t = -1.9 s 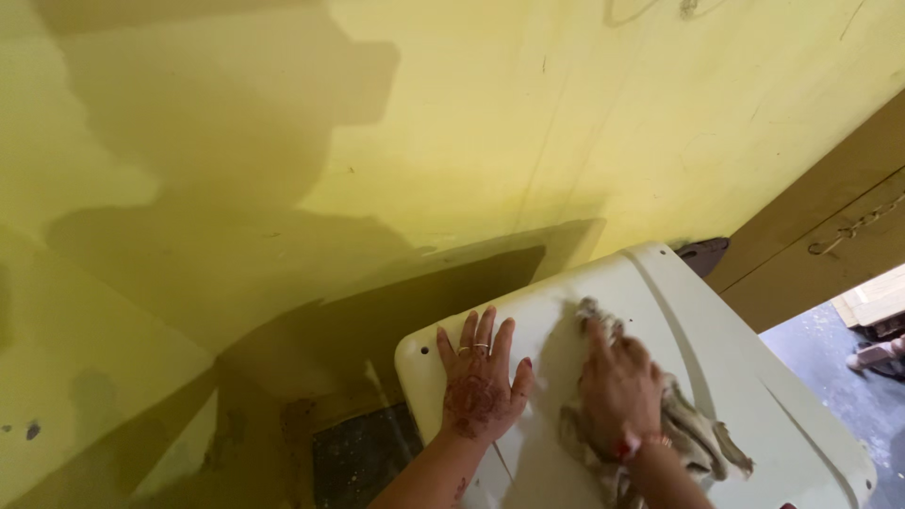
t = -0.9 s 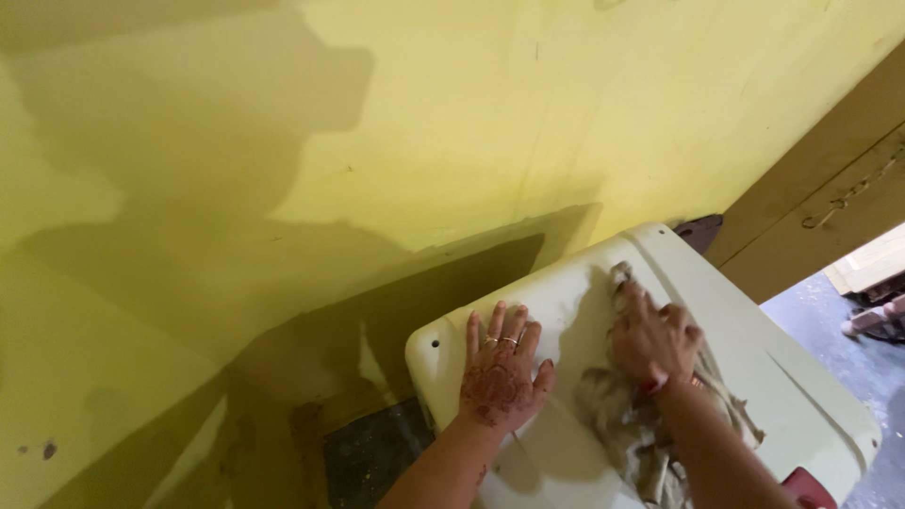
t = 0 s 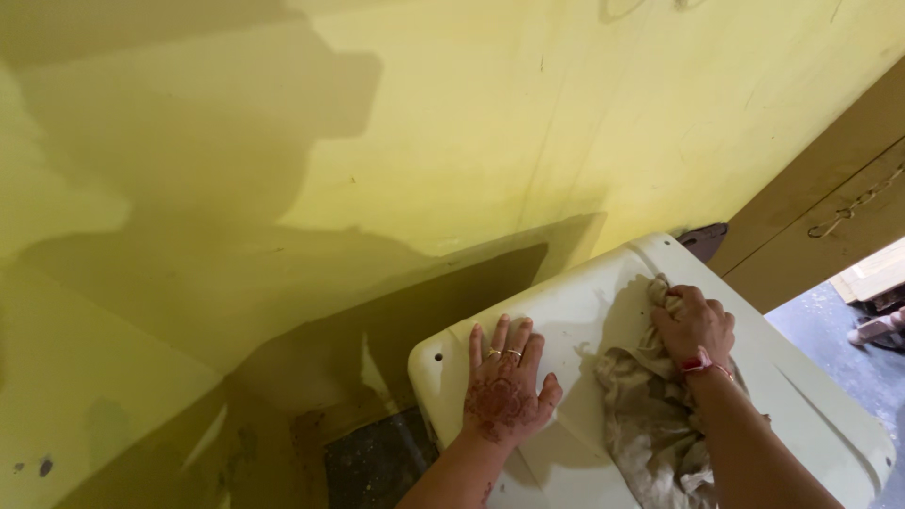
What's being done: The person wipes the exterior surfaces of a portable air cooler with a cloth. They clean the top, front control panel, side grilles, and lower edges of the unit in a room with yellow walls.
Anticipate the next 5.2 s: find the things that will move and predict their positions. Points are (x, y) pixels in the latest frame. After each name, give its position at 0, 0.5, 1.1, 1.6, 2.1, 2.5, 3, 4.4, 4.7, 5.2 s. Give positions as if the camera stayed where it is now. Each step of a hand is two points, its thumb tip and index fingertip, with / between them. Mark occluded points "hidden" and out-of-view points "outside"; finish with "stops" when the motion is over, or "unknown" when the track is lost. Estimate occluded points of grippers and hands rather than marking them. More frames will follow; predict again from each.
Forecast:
beige cleaning cloth: (659, 403) (657, 399) (655, 398) (658, 393) (657, 402) (659, 411) (673, 431) (633, 426) stops
right hand: (652, 313)/(674, 291) (640, 314)/(676, 292) (649, 310)/(675, 286) (708, 314)/(694, 315) (636, 312)/(663, 285) (568, 399)/(557, 335) (576, 404)/(577, 378) (579, 323)/(593, 328) stops

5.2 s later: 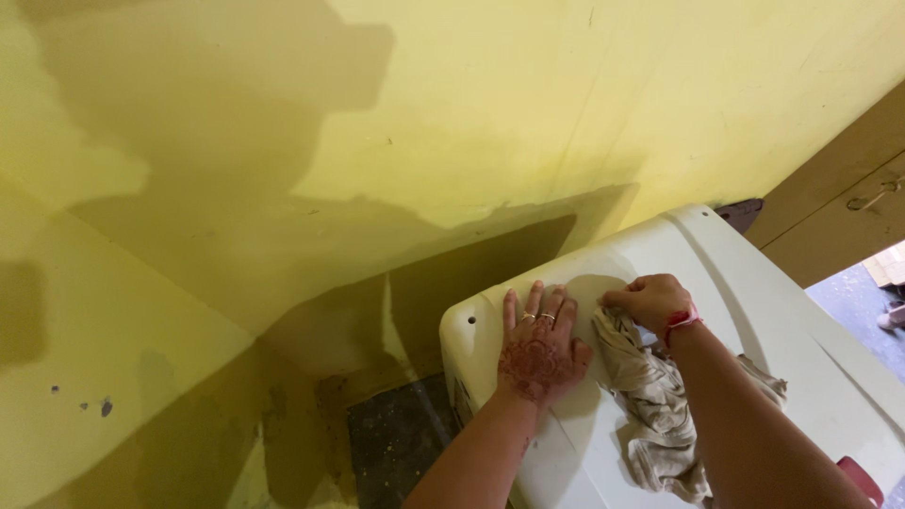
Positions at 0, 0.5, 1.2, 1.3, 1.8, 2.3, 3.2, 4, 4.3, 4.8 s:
beige cleaning cloth: (656, 402) (704, 407) (706, 442) (705, 435) (732, 486) (715, 391) (685, 362) (817, 344) (778, 353) (656, 443)
left hand: (577, 343)/(567, 299) (572, 343)/(569, 301) (572, 342)/(569, 302) (573, 340)/(569, 301) (574, 343)/(569, 302) (554, 326)/(524, 284) (555, 326)/(534, 285) (674, 410)/(662, 367) (668, 405)/(654, 359) (612, 384)/(599, 335)
right hand: (605, 300)/(624, 306) (635, 390)/(633, 343) (700, 369)/(715, 363) (700, 360)/(715, 352) (726, 432)/(754, 402) (706, 310)/(705, 290) (597, 366)/(573, 349) (806, 318)/(807, 295) (758, 356)/(773, 342) (641, 478)/(651, 442)

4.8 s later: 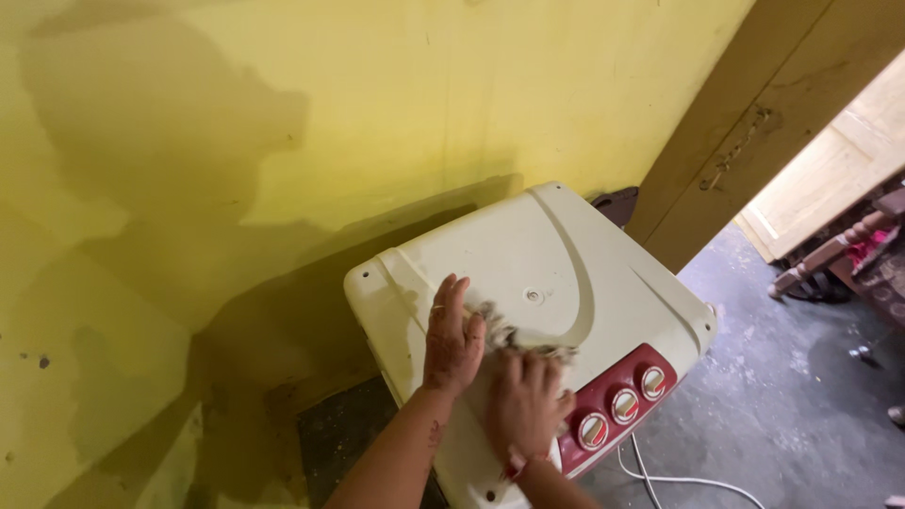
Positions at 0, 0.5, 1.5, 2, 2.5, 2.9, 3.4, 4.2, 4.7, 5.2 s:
beige cleaning cloth: (512, 353) (486, 377) (562, 361) (542, 370) (490, 443) (496, 474) (493, 452) (543, 463) (591, 433) (646, 364)
left hand: (474, 313)/(462, 279) (539, 365)/(535, 351) (563, 318)/(553, 324) (512, 348)/(510, 321) (482, 389)/(479, 372) (472, 488)/(472, 459) (432, 487)/(429, 430) outside/(487, 502) outside/(548, 473) (547, 494)/(550, 464)
right hand: (503, 380)/(509, 353) (473, 427)/(482, 388) (544, 364)/(553, 334) (527, 374)/(540, 354) (471, 458)/(478, 427) outside/(483, 469) (514, 486)/(510, 442) outside/(565, 480) (571, 445)/(603, 434) (660, 356)/(680, 333)

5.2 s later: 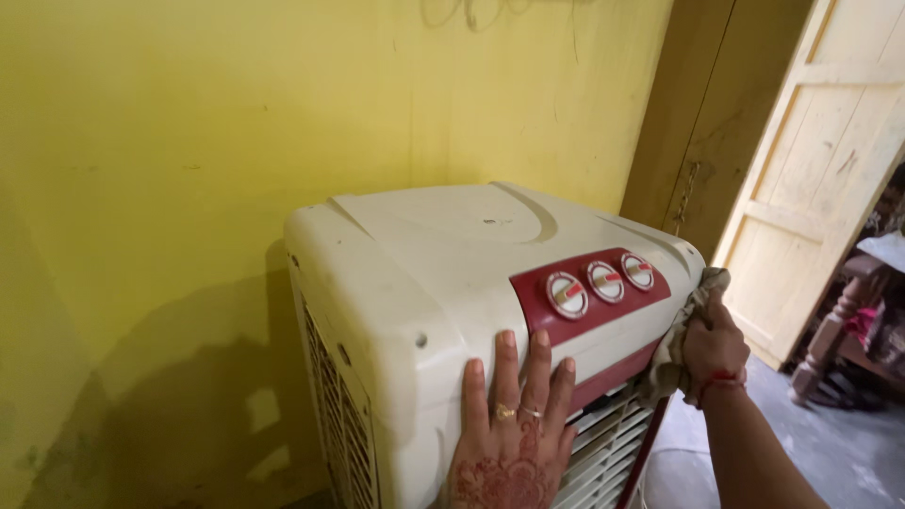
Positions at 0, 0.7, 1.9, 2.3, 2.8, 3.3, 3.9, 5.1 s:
beige cleaning cloth: (684, 339) (694, 353) (643, 391) (618, 386) (672, 371) (483, 458) outside outside
left hand: (575, 435)/(566, 360) (581, 421)/(575, 353) (568, 431)/(565, 359) (570, 436)/(568, 360) (572, 438)/(576, 364) (439, 429)/(440, 385) outside outside
right hand: (697, 319)/(710, 288) (704, 319)/(706, 287) (650, 362)/(647, 327) (618, 377)/(613, 345) (668, 345)/(676, 311) (471, 464)/(455, 418) outside outside

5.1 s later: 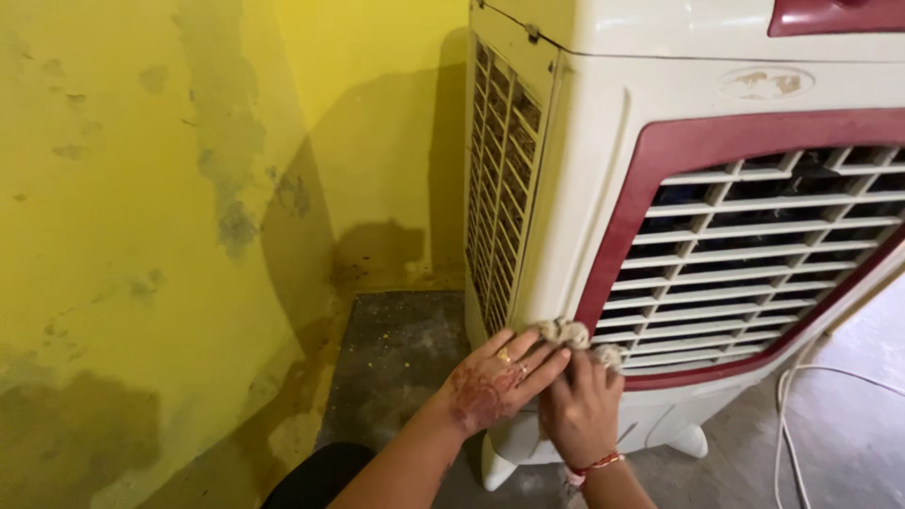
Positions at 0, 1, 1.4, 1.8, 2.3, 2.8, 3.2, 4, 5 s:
beige cleaning cloth: (577, 353) (701, 433) (682, 431) (895, 316) outside outside outside outside outside
left hand: (535, 379)/(561, 352) (542, 466)/(566, 433) (610, 453)/(623, 433) (793, 394)/(816, 365) outside outside outside outside outside
right hand: (549, 383)/(555, 358) (675, 435)/(696, 406) (658, 424)/(682, 409) (877, 317)/outside outside outside outside outside outside

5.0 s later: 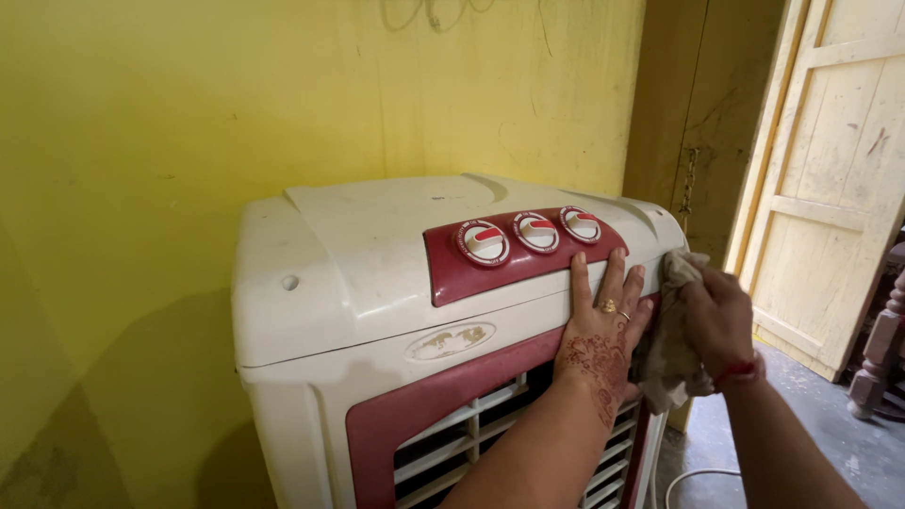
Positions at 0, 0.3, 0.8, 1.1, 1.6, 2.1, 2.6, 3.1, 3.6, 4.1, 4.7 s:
beige cleaning cloth: (676, 331) (670, 407) (679, 355) (658, 446) (672, 383) (680, 386) (670, 454) (664, 475) (673, 450) outside outside
left hand: (635, 392)/(650, 299) (633, 391)/(651, 295) (635, 393)/(652, 299) (634, 395)/(654, 301) (633, 397)/(657, 305) (638, 413)/(662, 315) (657, 421)/(682, 324) (635, 467)/(659, 409) outside/(652, 481) outside outside
right hand: (688, 275)/(686, 262) (690, 356)/(686, 349) (691, 302)/(690, 291) (682, 395)/(678, 384) (693, 335)/(689, 322) (692, 344)/(686, 338) (682, 410)/(677, 395) (674, 445)/(671, 430) (687, 432)/(681, 412) (660, 508)/(660, 489) outside

